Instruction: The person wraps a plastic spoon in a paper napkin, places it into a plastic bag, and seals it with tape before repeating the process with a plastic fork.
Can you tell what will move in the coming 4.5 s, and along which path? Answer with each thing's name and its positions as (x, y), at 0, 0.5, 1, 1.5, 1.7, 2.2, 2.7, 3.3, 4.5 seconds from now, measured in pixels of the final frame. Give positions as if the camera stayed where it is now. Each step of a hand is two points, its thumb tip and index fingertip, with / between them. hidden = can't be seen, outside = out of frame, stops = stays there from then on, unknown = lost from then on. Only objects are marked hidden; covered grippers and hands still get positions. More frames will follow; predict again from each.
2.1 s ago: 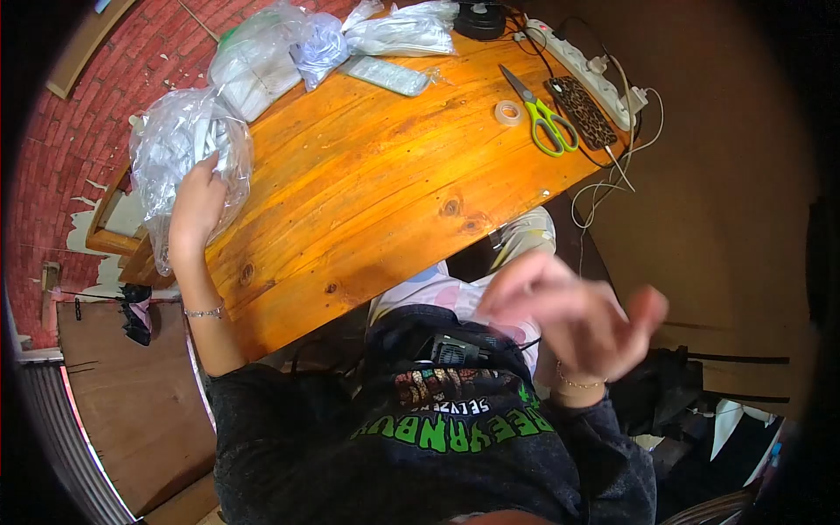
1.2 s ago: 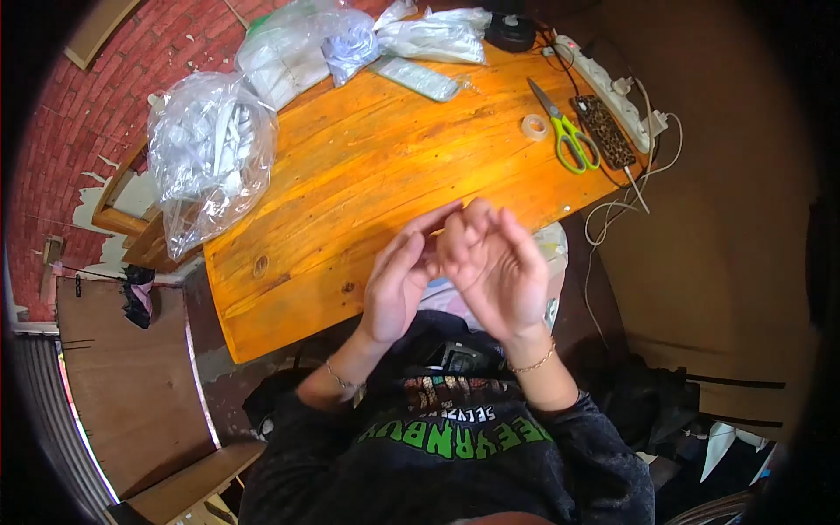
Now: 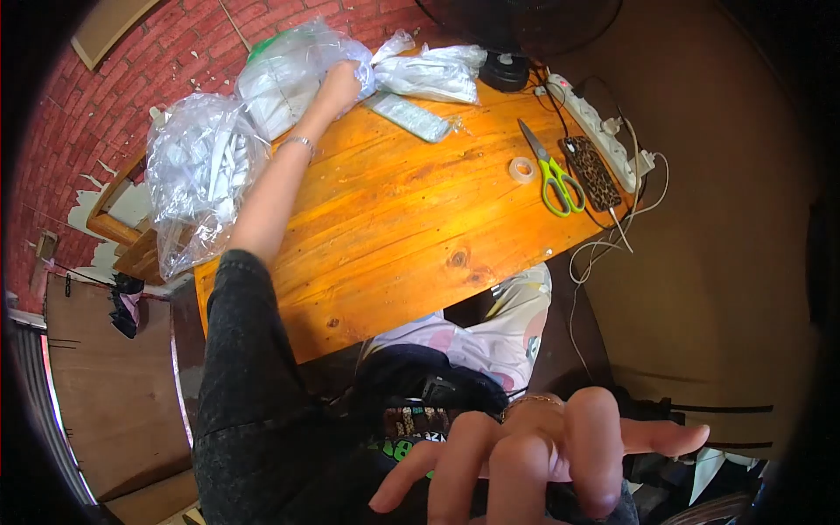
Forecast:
left hand: (351, 76)/(358, 66) (411, 67)/(419, 63) (422, 70)/(431, 60) (419, 65)/(423, 59) (421, 66)/(432, 58) (432, 73)/(427, 61) (438, 65)/(446, 65) (444, 57)/(444, 52) (351, 293)/(376, 284)
right hand: (695, 433)/(603, 511) (708, 375)/(643, 455) (682, 297)/(613, 281) (613, 286)/(532, 281) (608, 275)/(531, 282) (602, 283)/(535, 279) (602, 279)/(536, 283) (599, 292)/(541, 289) (427, 249)/(393, 266)

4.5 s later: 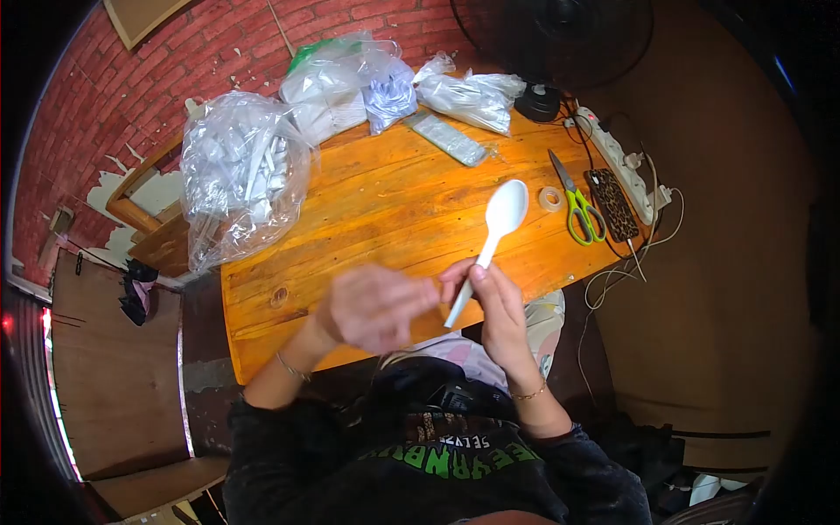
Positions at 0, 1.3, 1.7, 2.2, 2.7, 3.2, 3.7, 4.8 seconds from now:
white plastic spoon: (492, 241) (383, 259) (385, 261) (391, 263) (395, 265) (398, 265) (393, 264) (296, 181)
white paper napkin: hidden hidden hidden hidden hidden hidden (342, 70) (347, 213)
left hand: (401, 303)/(430, 296) (383, 284)/(385, 303) (386, 285)/(389, 305) (389, 289)/(392, 306) (392, 291)/(395, 306) (394, 292)/(397, 306) (391, 291)/(395, 303) (327, 211)/(332, 207)
right hand: (479, 268)/(445, 281) (384, 48)/(381, 58) (350, 56)/(335, 68) (328, 60)/(341, 74) (352, 73)/(352, 72) (347, 76)/(349, 75) (349, 63)/(350, 69) (349, 189)/(344, 170)

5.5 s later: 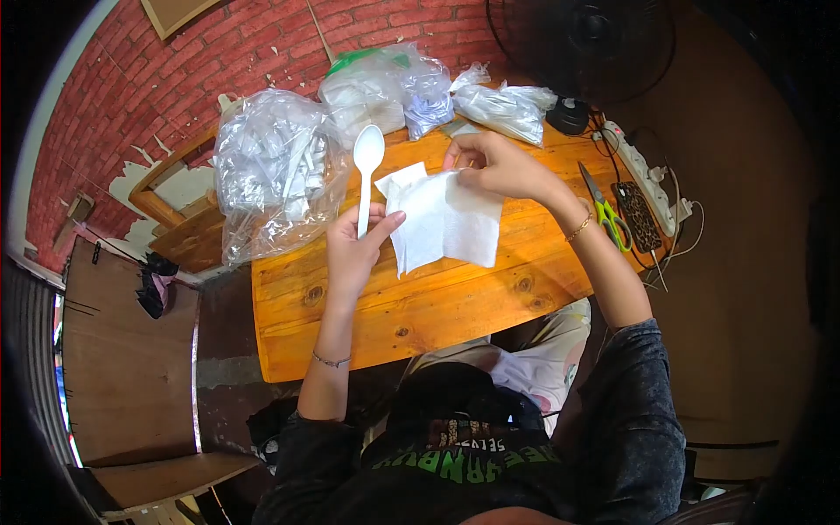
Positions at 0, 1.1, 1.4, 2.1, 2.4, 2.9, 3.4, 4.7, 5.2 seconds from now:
white plastic spoon: (366, 175) (415, 199) (420, 201) (396, 200) (362, 206) (417, 197) (410, 218) (375, 216) (409, 212)
white paper napkin: (441, 220) (446, 258) (449, 271) (455, 271) (450, 263) (458, 268) (466, 271) (444, 254) (435, 284)
left hand: (397, 216)/(393, 218) (416, 227)/(413, 224) (435, 235)/(427, 220) (442, 240)/(421, 239) (396, 239)/(395, 233) (391, 246)/(429, 246) (434, 254)/(438, 256) (406, 252)/(394, 249) (426, 248)/(421, 242)
right hand: (466, 177)/(456, 169) (447, 211)/(437, 209) (430, 220)/(429, 223) (446, 229)/(442, 231) (470, 227)/(463, 232) (472, 226)/(463, 230) (487, 240)/(486, 253) (478, 234)/(488, 212) (412, 244)/(422, 226)

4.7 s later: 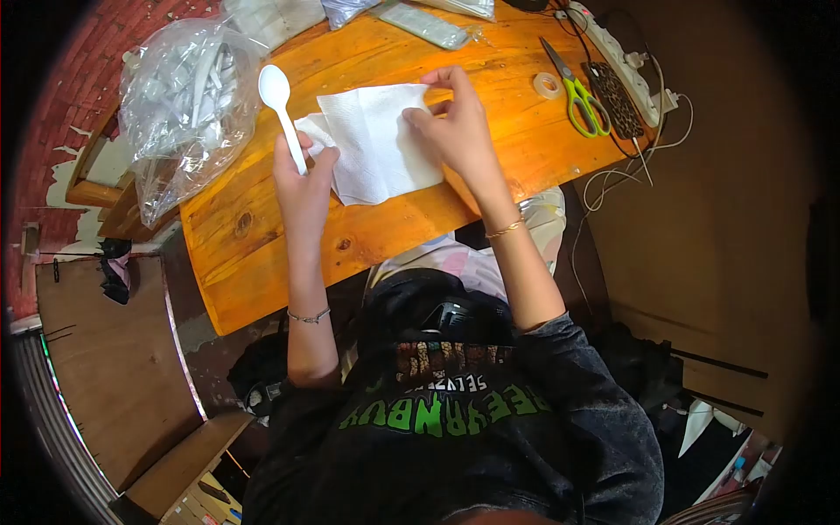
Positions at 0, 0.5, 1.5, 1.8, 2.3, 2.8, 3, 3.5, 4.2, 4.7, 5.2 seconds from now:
white plastic spoon: (283, 115) (322, 100) (474, 83) (436, 80) (492, 101) (453, 115) (449, 113) (464, 112) (501, 142) (503, 127) (494, 128)
white paper napkin: (375, 143) (367, 181) (398, 200) (440, 206) (449, 235) (447, 239) (456, 240) (448, 233) (410, 199) (410, 213) (385, 219)
left hand: (329, 150)/(312, 149) (350, 139)/(343, 134) (364, 169)/(355, 164) (406, 187)/(388, 176) (434, 203)/(426, 189) (428, 207)/(413, 206) (422, 208)/(409, 213) (429, 201)/(407, 195) (392, 182)/(385, 156) (352, 234)/(385, 181) (328, 205)/(352, 181)
right hand: (416, 113)/(427, 85) (327, 136)/(339, 112) (416, 156)/(450, 124) (420, 163)/(449, 123) (458, 197)/(489, 149) (432, 190)/(464, 155) (432, 193)/(456, 152) (433, 194)/(479, 153) (465, 174)/(486, 174) (447, 191)/(492, 174) (507, 157)/(492, 167)

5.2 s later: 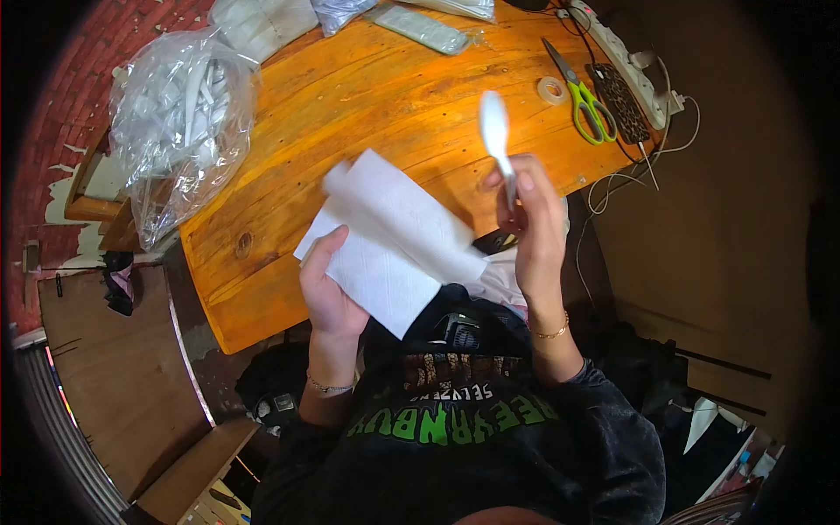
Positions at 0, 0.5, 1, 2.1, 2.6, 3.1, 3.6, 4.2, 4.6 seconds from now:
white plastic spoon: (500, 150) (339, 130) (358, 106) (334, 146) (339, 167) (329, 174) (341, 158) (337, 169) (341, 167)
white paper napkin: (387, 243) (306, 152) (320, 148) (294, 197) (302, 195) (304, 196) (308, 195) (301, 204) (308, 195)
left hand: (328, 232)/(352, 203) (279, 145)/(303, 124) (301, 135)/(320, 116) (254, 194)/(282, 157) (256, 205)/(286, 161) (252, 212)/(284, 165) (253, 219)/(281, 162) (241, 235)/(265, 151) (256, 221)/(282, 168)
right hand: (514, 181)/(497, 191) (306, 207)/(353, 128) (344, 135)/(358, 128) (347, 164)/(343, 162) (347, 179)/(355, 161) (356, 193)/(353, 191) (372, 179)/(366, 178) (371, 191)/(365, 180) (377, 193)/(381, 178)

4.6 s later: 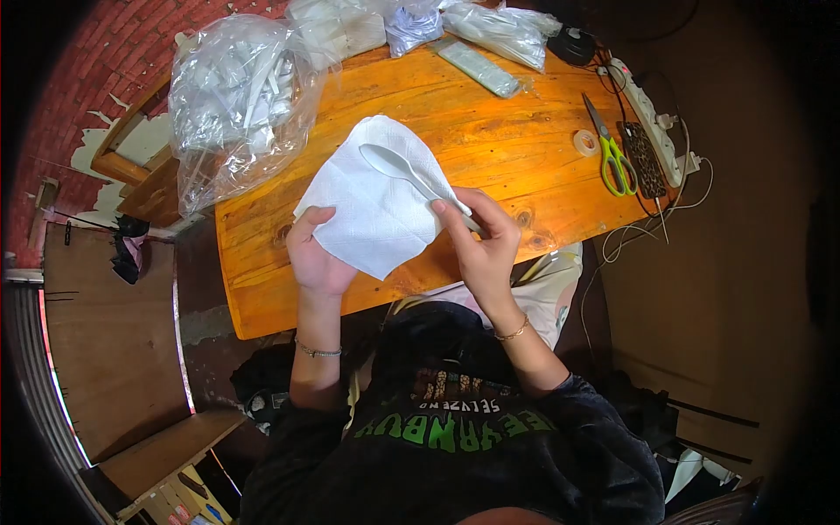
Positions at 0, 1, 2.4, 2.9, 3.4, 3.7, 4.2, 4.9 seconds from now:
white plastic spoon: (411, 179) (416, 172) (457, 204) hidden hidden hidden hidden hidden
white paper napkin: (375, 197) (383, 200) (384, 203) (388, 204) (392, 200) (398, 197) (394, 205) (377, 202)
left hand: (322, 210)/(350, 169) (325, 218)/(348, 170) (343, 171)/(375, 144) (372, 173)/(366, 156) (360, 171)/(362, 150) (394, 166)/(380, 138) (357, 154)/(371, 150) (373, 178)/(360, 162)
right hand: (440, 207)/(444, 195) (450, 199)/(448, 186) (459, 225)/(433, 190) (453, 220)/(445, 195) (448, 216)/(444, 213) (446, 212)/(444, 205) (442, 226)/(437, 225) (424, 227)/(419, 223)

